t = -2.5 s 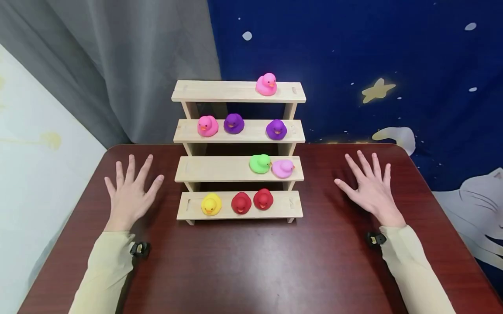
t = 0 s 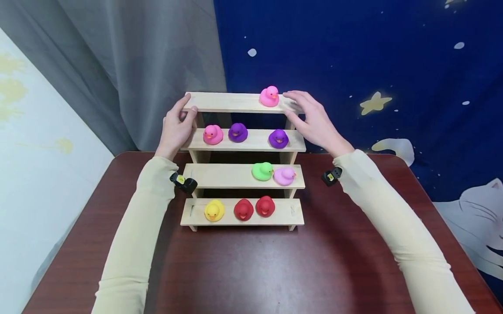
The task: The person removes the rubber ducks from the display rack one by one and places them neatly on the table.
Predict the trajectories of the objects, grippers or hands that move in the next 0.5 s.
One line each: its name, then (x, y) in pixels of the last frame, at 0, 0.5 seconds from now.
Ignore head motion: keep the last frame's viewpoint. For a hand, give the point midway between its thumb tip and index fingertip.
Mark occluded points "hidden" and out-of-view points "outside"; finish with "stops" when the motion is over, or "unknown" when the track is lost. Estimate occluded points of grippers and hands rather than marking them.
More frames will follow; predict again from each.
right hand: (280, 102) (271, 92)

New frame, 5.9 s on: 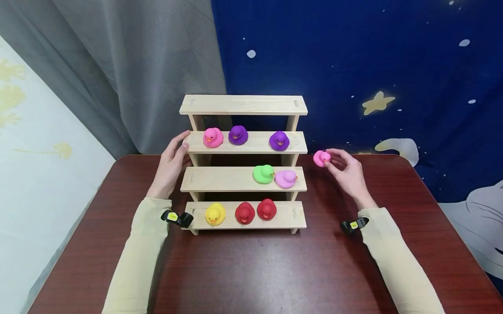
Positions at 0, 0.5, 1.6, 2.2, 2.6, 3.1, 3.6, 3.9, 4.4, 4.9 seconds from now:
pink rubber duck: (321, 159) (320, 169) (319, 179) stops
right hand: (322, 157) (321, 167) (320, 176) (317, 166) (316, 157) (311, 150) (305, 142) (296, 139) (281, 135) (275, 136)

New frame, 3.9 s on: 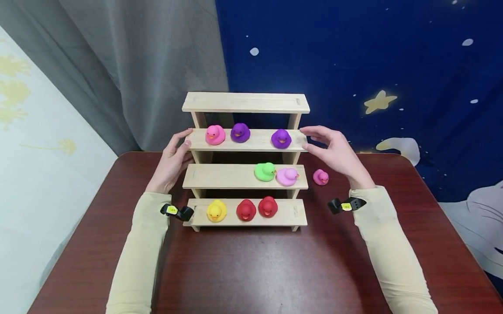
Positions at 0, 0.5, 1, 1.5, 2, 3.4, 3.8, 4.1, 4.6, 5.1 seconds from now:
purple rubber duck: (281, 139) (281, 139) (280, 139) (284, 140) (293, 140) (324, 148) (330, 154) (332, 162) (337, 170) (340, 173)
right hand: (298, 137) (283, 133) (277, 134) (281, 134) (290, 134) (324, 143) (328, 150) (331, 158) (335, 167) (339, 169)

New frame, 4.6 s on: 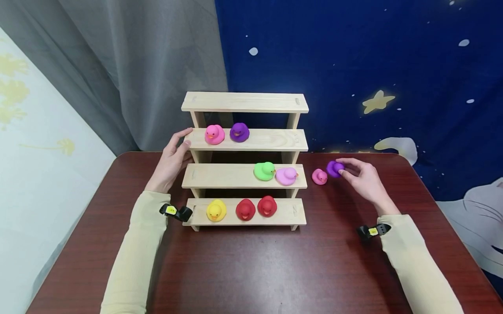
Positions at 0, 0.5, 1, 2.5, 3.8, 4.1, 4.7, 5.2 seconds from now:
right hand: (334, 166) (338, 169) (337, 172) (335, 162) (296, 139) (282, 138) (261, 136) (241, 130)

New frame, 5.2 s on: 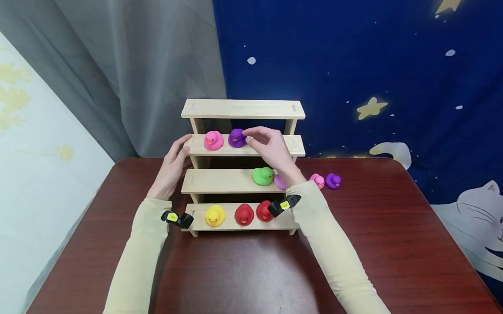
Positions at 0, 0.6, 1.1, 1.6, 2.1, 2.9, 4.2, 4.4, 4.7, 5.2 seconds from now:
purple rubber duck: (237, 138) (235, 137) (238, 140) (243, 139) (252, 140) (273, 145) (309, 146) (313, 147) (318, 149) (327, 154)
right hand: (240, 135) (231, 130) (233, 133) (239, 133) (249, 134) (272, 139) (310, 140) (314, 141) (319, 144) (327, 149)

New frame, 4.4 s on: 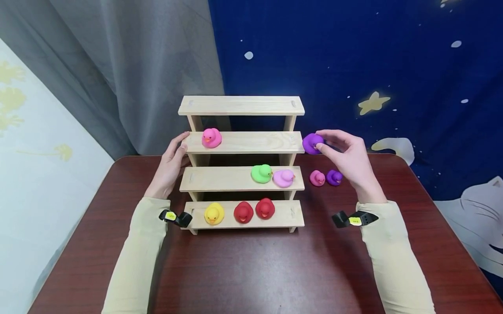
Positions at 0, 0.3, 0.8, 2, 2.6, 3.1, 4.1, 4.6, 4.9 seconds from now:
purple rubber duck: (313, 144) (318, 146) (327, 151) (345, 167) (353, 172) (354, 174) (350, 178) stops
right hand: (313, 138) (319, 141) (327, 146) (346, 163) (353, 167) (355, 170) (351, 175) (353, 174) (354, 168)

